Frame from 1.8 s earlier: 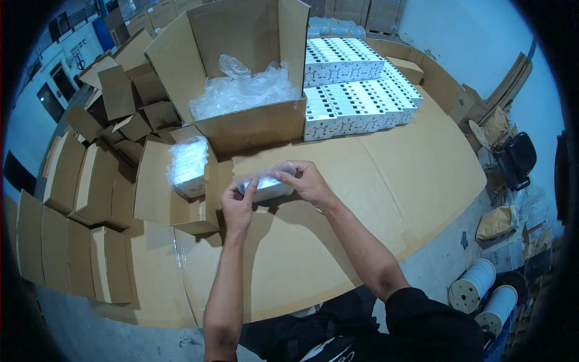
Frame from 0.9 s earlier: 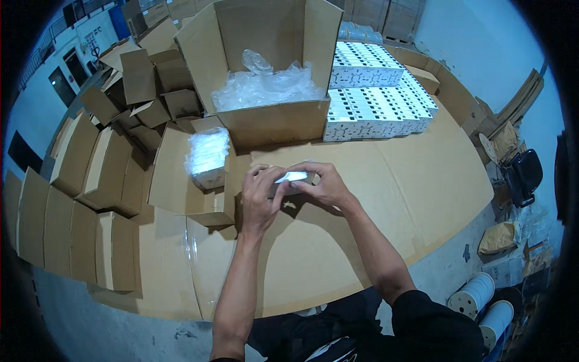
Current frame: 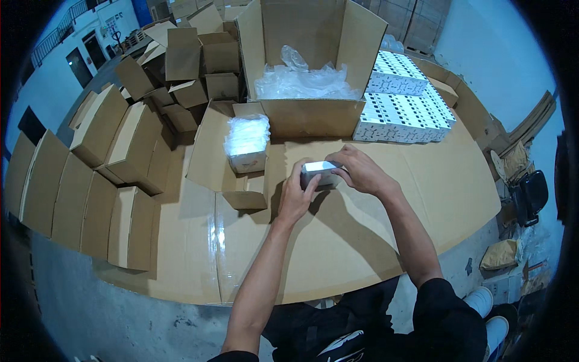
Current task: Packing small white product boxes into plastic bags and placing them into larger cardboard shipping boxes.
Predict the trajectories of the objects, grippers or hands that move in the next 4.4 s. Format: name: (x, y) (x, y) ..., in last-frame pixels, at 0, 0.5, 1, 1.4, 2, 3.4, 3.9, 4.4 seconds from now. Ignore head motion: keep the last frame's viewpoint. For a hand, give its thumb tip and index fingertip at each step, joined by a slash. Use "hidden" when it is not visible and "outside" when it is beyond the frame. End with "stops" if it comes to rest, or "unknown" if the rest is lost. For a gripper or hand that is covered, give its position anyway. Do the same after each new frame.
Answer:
white product box wrapped in clear plastic: (319, 175) (281, 130) (246, 153) (243, 160) (244, 162) hidden hidden (248, 162)
small white product box: hidden hidden hidden hidden hidden (446, 124) (450, 139) (436, 152)
left hand: (322, 179)/(310, 161) (301, 266)/(287, 239) (291, 273)/(281, 252) (291, 273)/(281, 252) (296, 268)/(288, 243) (338, 176)/(336, 162) (331, 180)/(332, 164) (337, 178)/(338, 163)
right hand: (334, 171)/(328, 162) (308, 133)/(305, 119) (268, 147)/(263, 134) (261, 160)/(251, 149) (249, 168)/(248, 152) (446, 131)/(448, 120) (452, 145)/(453, 136) (439, 158)/(442, 150)

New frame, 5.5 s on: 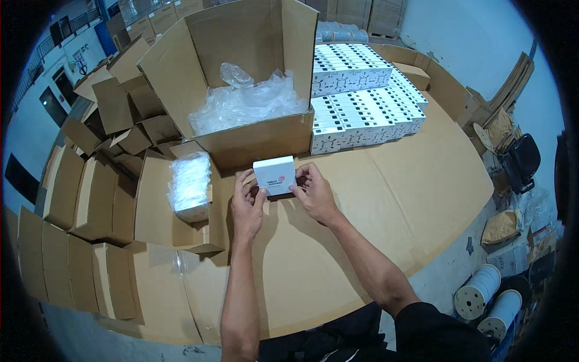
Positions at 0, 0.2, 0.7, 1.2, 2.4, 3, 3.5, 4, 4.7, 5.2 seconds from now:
clear plastic bag: (235, 75) (235, 75) (235, 75) (235, 75) (234, 57) (274, 220) (280, 222) (284, 226) (284, 213) (292, 216)
left hand: (263, 189)/(253, 174) (261, 193)/(256, 178) (267, 198)/(254, 179) (240, 145)/(238, 134) (228, 55)/(221, 58) (270, 207)/(261, 205) (269, 208)/(261, 205) (276, 213)/(267, 205) (256, 210)/(263, 213) (274, 213)/(277, 216)
right hand: (291, 186)/(296, 176) (291, 186)/(298, 170) (295, 193)/(294, 173) (309, 202)/(305, 191) (307, 203)/(304, 190) (279, 227)/(290, 215) (299, 225)/(304, 220) (292, 216)/(292, 211) (315, 188)/(312, 199) (311, 189)/(306, 193)

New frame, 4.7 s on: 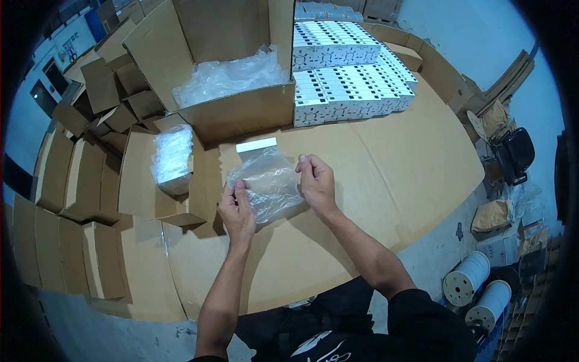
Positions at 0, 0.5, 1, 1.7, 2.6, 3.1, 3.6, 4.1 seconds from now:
clear plastic bag: (266, 185) (274, 187) (279, 178) (262, 192) (265, 189) (266, 191) stops
left hand: (239, 182)/(247, 186) (256, 184)/(259, 188) (272, 203)/(266, 189) (233, 176)/(239, 175) (270, 199)/(261, 191) stops
right hand: (297, 160)/(295, 171) (293, 161)/(288, 165) (302, 158)/(298, 168) (281, 173)/(282, 182) (292, 164)/(289, 174) (268, 175)/(263, 161) (265, 177)/(260, 164) (263, 179)/(261, 167)

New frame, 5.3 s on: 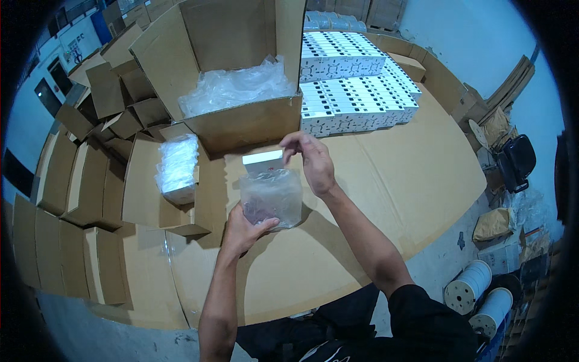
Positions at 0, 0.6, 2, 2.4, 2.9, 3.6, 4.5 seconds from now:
small white product box: (263, 163) (265, 162) (265, 180) (261, 181) (263, 181) (261, 183) (263, 186)
clear plastic bag: (271, 198) (265, 196) (265, 200) (261, 194) (260, 183) stops
left hand: (277, 221)/(264, 202) (272, 220)/(255, 194) (269, 218)/(254, 190) (250, 187)/(251, 184) (249, 176)/(250, 173) (235, 174)/(241, 169) (247, 179)/(239, 185)
right hand: (298, 140)/(281, 150) (281, 165)/(276, 151) (281, 162)/(286, 160) (279, 159)/(279, 156) (277, 164)/(271, 163) (276, 166)/(268, 163) (275, 174)/(284, 175)

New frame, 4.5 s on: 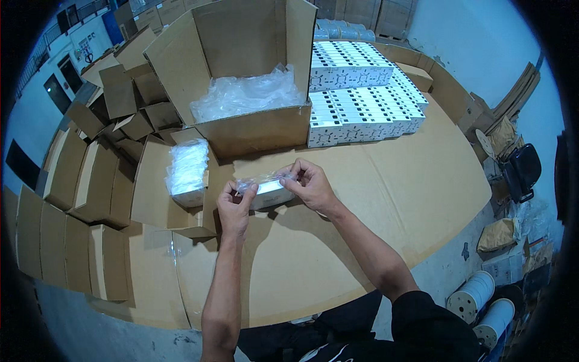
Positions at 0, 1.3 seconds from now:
left hand: (254, 185)/(246, 191) (263, 192)/(258, 181)
right hand: (282, 181)/(291, 182) (285, 188)/(278, 177)

